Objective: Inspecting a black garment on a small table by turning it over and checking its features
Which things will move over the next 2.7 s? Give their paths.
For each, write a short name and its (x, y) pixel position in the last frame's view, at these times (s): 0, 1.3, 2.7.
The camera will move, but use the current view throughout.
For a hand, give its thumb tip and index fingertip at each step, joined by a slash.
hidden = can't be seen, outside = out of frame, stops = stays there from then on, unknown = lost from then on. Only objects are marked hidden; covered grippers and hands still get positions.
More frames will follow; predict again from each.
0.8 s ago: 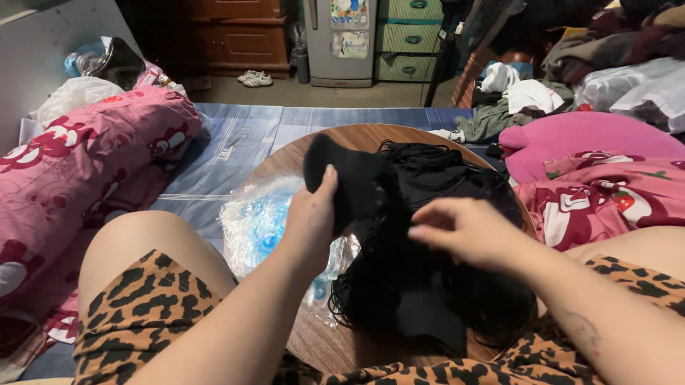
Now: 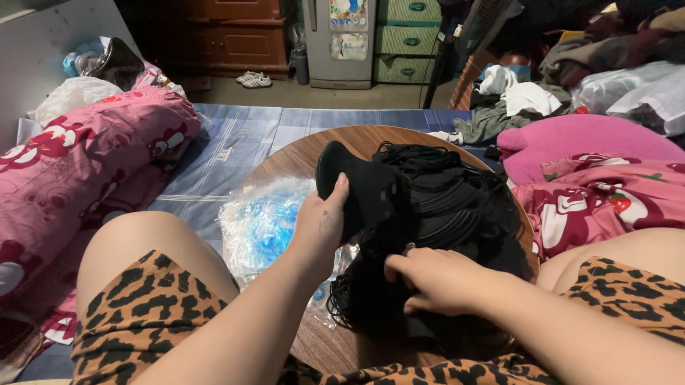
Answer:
black fabric mask: (428, 315) (403, 302) (368, 304)
right hand: (409, 314)/(394, 279) (386, 290)/(379, 284) (394, 341)/(354, 292)

